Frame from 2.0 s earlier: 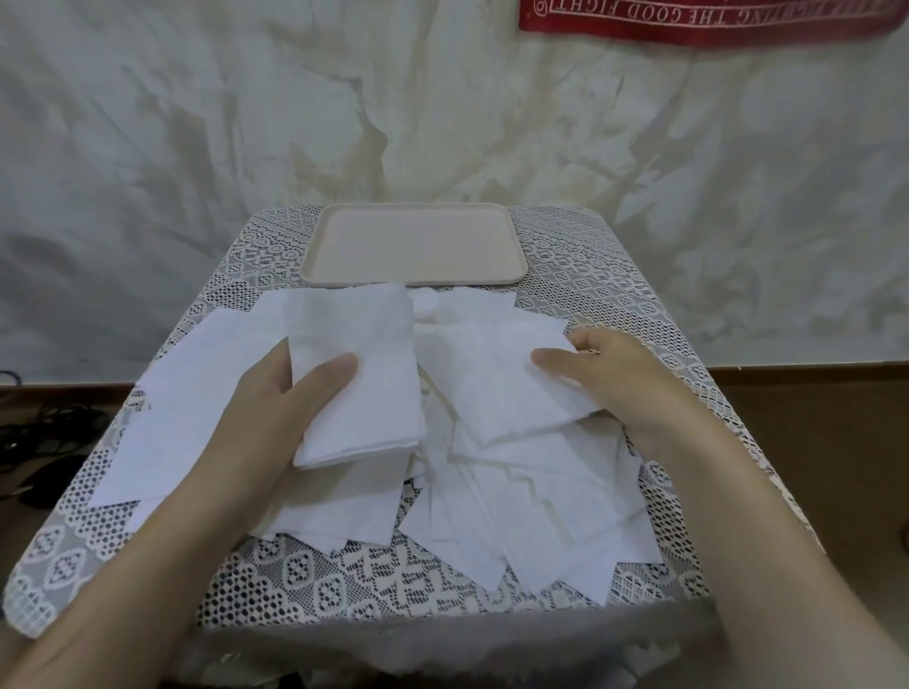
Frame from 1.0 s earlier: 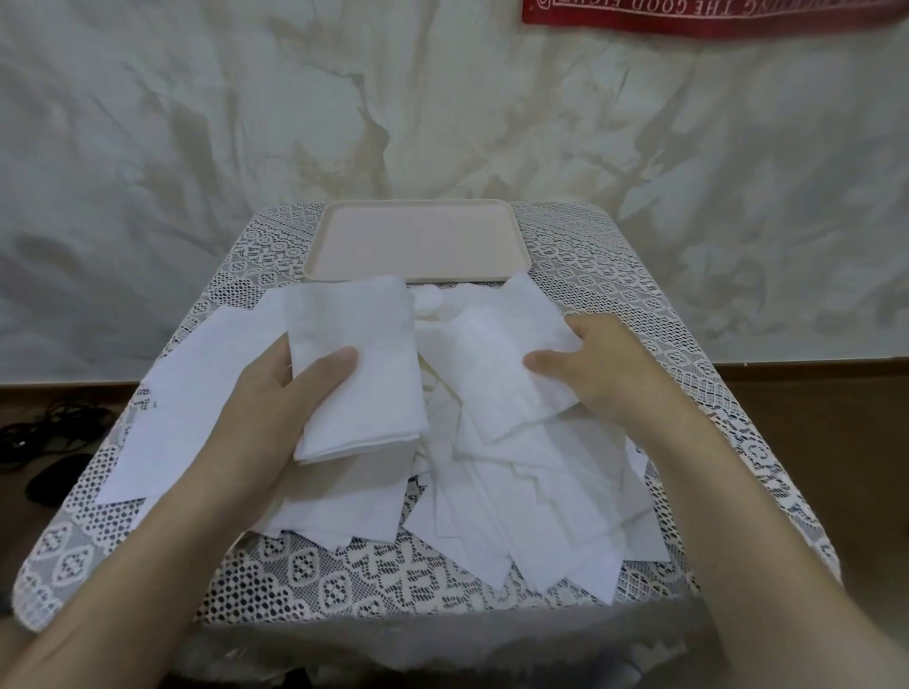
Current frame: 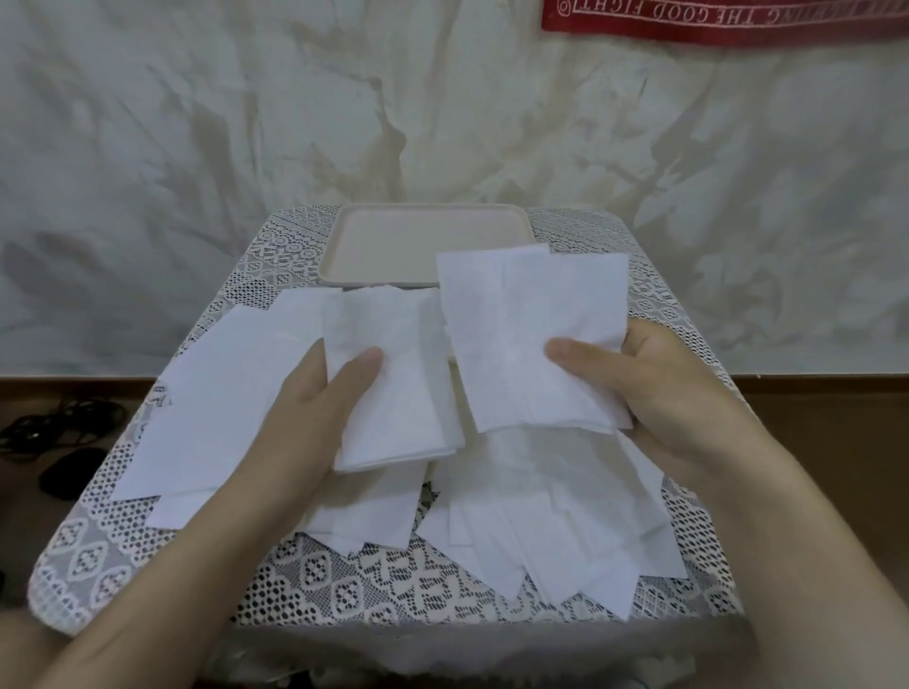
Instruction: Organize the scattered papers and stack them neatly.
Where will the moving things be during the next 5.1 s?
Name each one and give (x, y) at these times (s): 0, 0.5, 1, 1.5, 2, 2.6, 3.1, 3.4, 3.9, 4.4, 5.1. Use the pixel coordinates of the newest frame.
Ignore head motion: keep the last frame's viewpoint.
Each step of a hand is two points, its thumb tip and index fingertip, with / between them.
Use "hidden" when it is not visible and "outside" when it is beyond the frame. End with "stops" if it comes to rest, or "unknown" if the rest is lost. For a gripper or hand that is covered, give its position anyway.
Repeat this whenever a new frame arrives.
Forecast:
stack of white paper napkins: (395, 376) (356, 387) (394, 387) (408, 385) (419, 381) (404, 384) (405, 349) (450, 342) (446, 351) (434, 371) (441, 412)
small bunch of white paper napkins: (537, 341) (439, 386) (452, 387) (432, 381) hidden hidden hidden hidden hidden hidden hidden
left hand: (378, 341)/(383, 328) (349, 328)/(369, 316) (368, 344)/(385, 332) (369, 340)/(393, 336) (367, 343)/(389, 333) (397, 357)/(391, 343) (383, 318)/(382, 309) (416, 370)/(402, 306) (450, 375)/(410, 303) (416, 355)/(408, 314) (420, 385)/(416, 343)
right hand: (555, 354)/(531, 339) (453, 383)/(447, 384) (475, 363)/(483, 381) (440, 354)/(504, 395) (464, 349)/(486, 365) (437, 366)/(458, 374) (455, 374)/(451, 365) (492, 344)/(496, 304) (478, 376)/(480, 317) (451, 382)/(451, 340) (456, 393)/(453, 377)

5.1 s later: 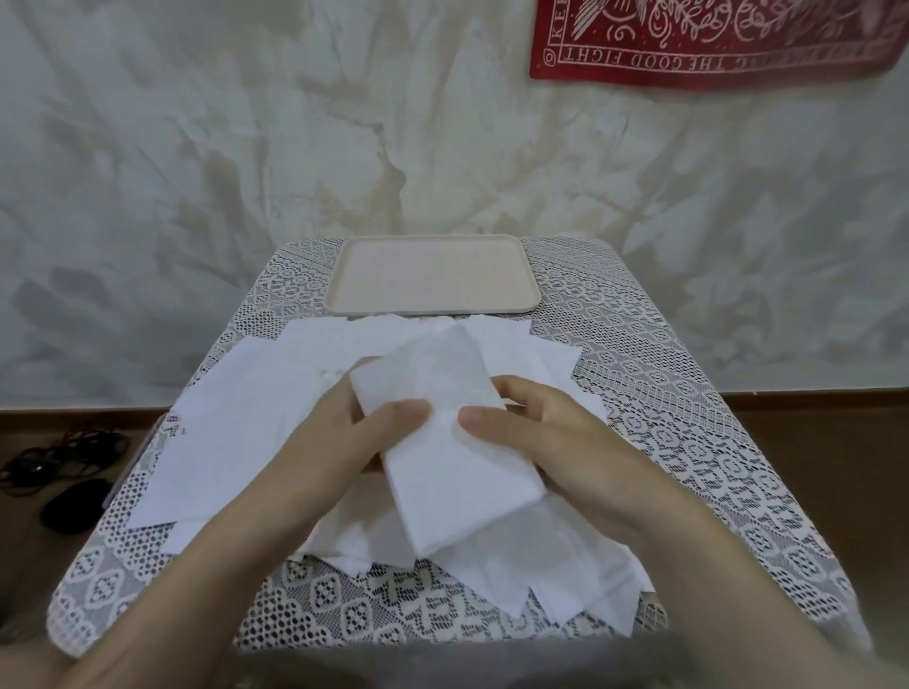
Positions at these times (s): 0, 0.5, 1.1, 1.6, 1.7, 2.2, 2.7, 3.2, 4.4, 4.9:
stack of white paper napkins: (446, 435) (404, 380) (415, 391) (398, 387) (389, 384) (358, 383) (367, 390) (370, 391) (371, 393) (366, 386)
small bunch of white paper napkins: hidden (530, 359) (537, 333) (582, 262) (550, 275) (489, 299) (481, 384) (503, 381) (492, 387) (508, 388)
left hand: (427, 409)/(421, 370) (396, 368)/(405, 356) (405, 382)/(416, 367) (386, 380)/(397, 368) (377, 376)/(390, 366) (347, 373)/(365, 362) (355, 380)/(371, 370) (357, 382)/(371, 368) (356, 383)/(372, 374) (351, 377)/(370, 367)
right hand: (460, 416)/(456, 401) (559, 373)/(561, 393) (568, 345)/(581, 358) (608, 284)/(599, 271) (575, 291)/(564, 280) (523, 307)/(511, 294) (503, 368)/(516, 365) (536, 362)/(541, 366) (500, 380)/(517, 398) (522, 376)/(522, 381)

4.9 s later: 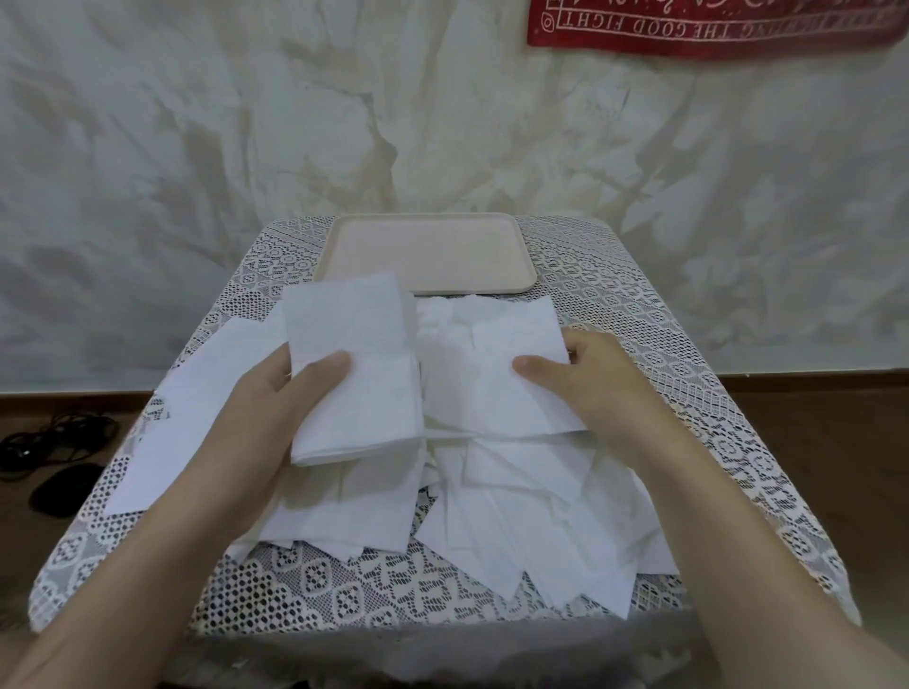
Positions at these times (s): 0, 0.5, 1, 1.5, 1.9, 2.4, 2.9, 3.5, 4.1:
stack of white paper napkins: (355, 368) (351, 369) (365, 380) (361, 383) (361, 384) (378, 385) (363, 391) (384, 394) (403, 393)
small bunch of white paper napkins: (503, 369) (495, 365) (512, 396) (499, 381) (496, 385) (516, 339) (445, 387) (437, 397) (439, 392)
left hand: (339, 358)/(359, 348) (338, 361)/(356, 354) (342, 361)/(358, 351) (342, 364)/(357, 356) (341, 363)/(356, 352) (358, 363)/(364, 347) (345, 337)/(369, 347) (372, 350)/(374, 348) (372, 348)/(376, 344)
right hand: (517, 357)/(517, 362) (508, 346)/(505, 341) (513, 380)/(517, 385) (502, 367)/(506, 375) (489, 375)/(502, 379) (524, 333)/(515, 321) (439, 368)/(442, 368) (434, 367)/(444, 378) (435, 361)/(471, 372)

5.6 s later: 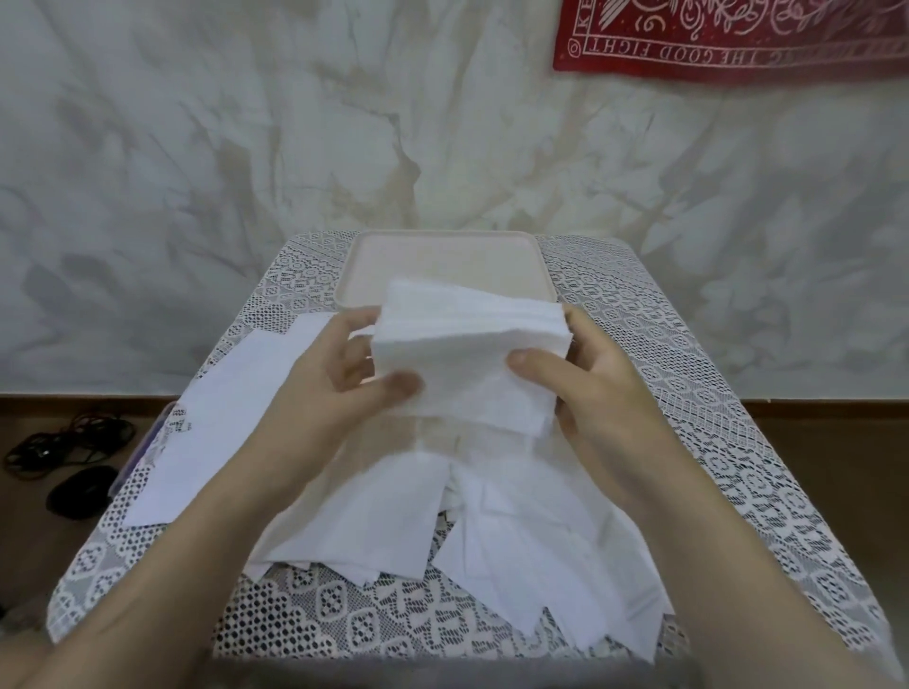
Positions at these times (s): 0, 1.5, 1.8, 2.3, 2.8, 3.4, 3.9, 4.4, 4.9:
stack of white paper napkins: (469, 358) (446, 391) (400, 388) (417, 411) (414, 406) (415, 406) (398, 394) (406, 401) (404, 406)
small bunch of white paper napkins: hidden hidden (542, 447) (547, 454) (554, 445) (560, 452) (549, 427) (578, 430) (561, 446)
left hand: (410, 382)/(397, 320) (446, 395)/(449, 366) (411, 384)/(403, 356) (415, 407)/(416, 372) (421, 402)/(407, 372) (409, 403)/(411, 374) (392, 389)/(398, 366) (401, 396)/(404, 368) (391, 384)/(402, 368)
right hand: (508, 365)/(510, 320) (462, 386)/(468, 374) (548, 415)/(551, 418) (544, 432)/(571, 432) (558, 429)/(582, 437) (551, 420)/(569, 425) (562, 400)/(558, 385) (607, 402)/(601, 406) (549, 432)/(557, 432)

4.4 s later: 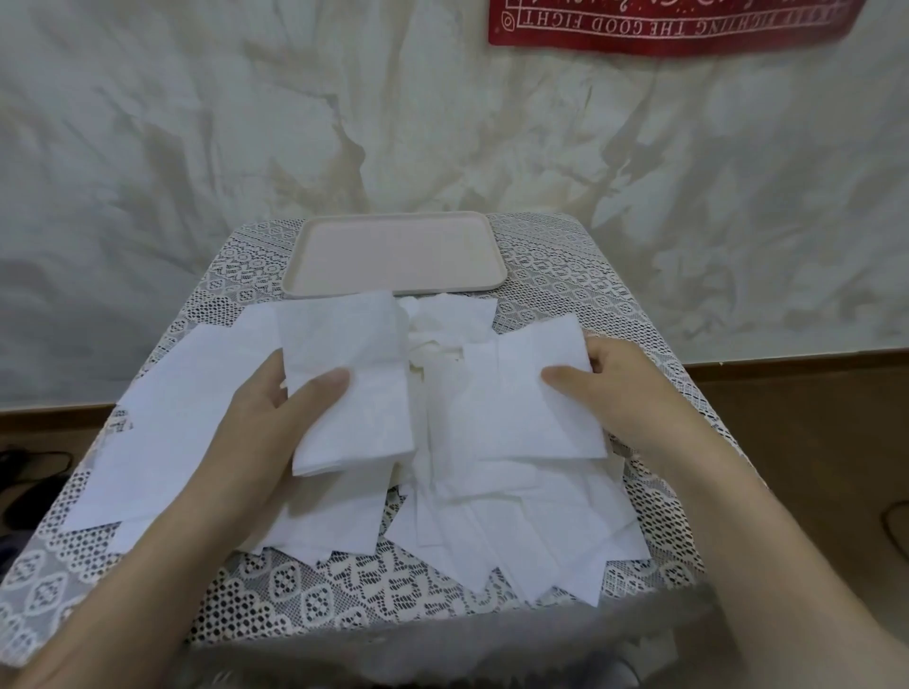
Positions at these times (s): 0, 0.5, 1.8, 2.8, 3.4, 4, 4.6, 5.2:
stack of white paper napkins: (348, 381) (346, 386) (361, 399) (380, 403) (385, 394) (346, 362) (392, 355) (396, 359)
small bunch of white paper napkins: (523, 398) (506, 414) (427, 372) (408, 398) (420, 387) hidden hidden hidden
left hand: (339, 375)/(345, 349) (329, 364)/(344, 350) (346, 362)/(359, 343) (357, 355)/(359, 359) (352, 363)/(357, 357) (332, 346)/(340, 325) (374, 397)/(348, 312) (390, 384)/(367, 316)
right hand: (550, 369)/(544, 373) (495, 402)/(504, 401) (419, 359)/(419, 345) (390, 377)/(398, 382) (439, 351)/(469, 381) (379, 366)/(407, 353) (431, 381)/(443, 306) (424, 382)/(426, 336)

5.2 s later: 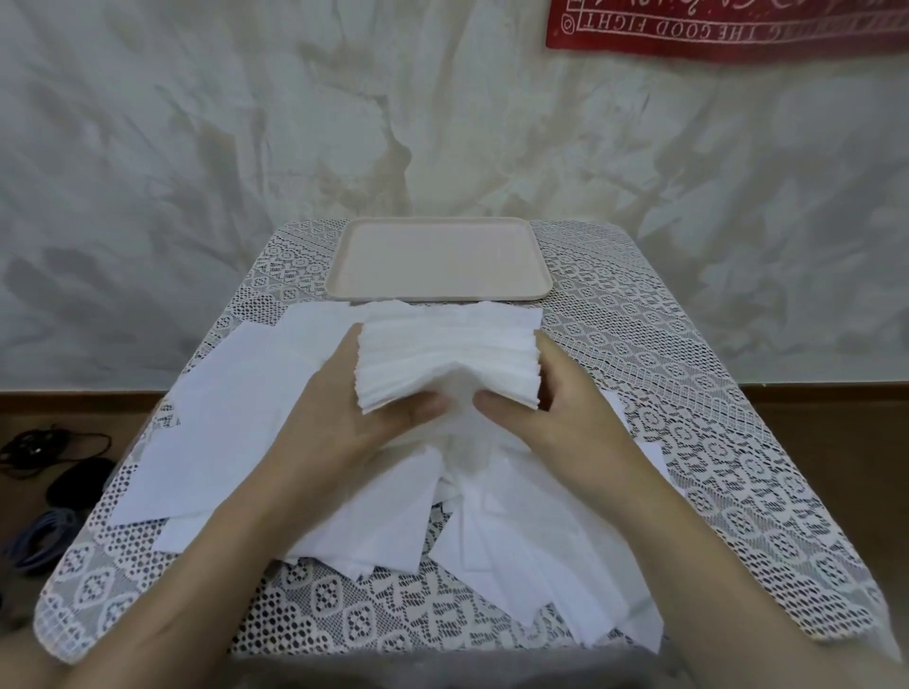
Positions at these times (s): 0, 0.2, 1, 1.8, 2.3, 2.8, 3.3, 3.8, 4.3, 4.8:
stack of white paper napkins: (449, 372) (445, 343) (424, 377) (404, 401) (416, 404) (427, 409) (419, 404) (425, 406) (438, 411) (413, 399)
small bunch of white paper napkins: hidden hidden hidden (556, 456) (595, 461) (577, 455) (552, 425) (564, 451) (615, 463) (564, 428)
left hand: (444, 399)/(421, 326) (409, 357)/(395, 329) (419, 375)/(410, 336) (410, 395)/(402, 354) (426, 396)/(414, 357) (423, 403)/(425, 362) (409, 393)/(412, 359) (419, 396)/(418, 358) (429, 395)/(428, 359) (408, 389)/(409, 343)
right hand: (477, 398)/(481, 350) (467, 384)/(478, 346) (460, 366)/(468, 375) (552, 448)/(572, 443) (607, 440)/(634, 452) (590, 457)/(615, 463) (567, 394)/(581, 403) (568, 430)/(589, 442) (624, 458)/(640, 471) (577, 417)/(574, 425)

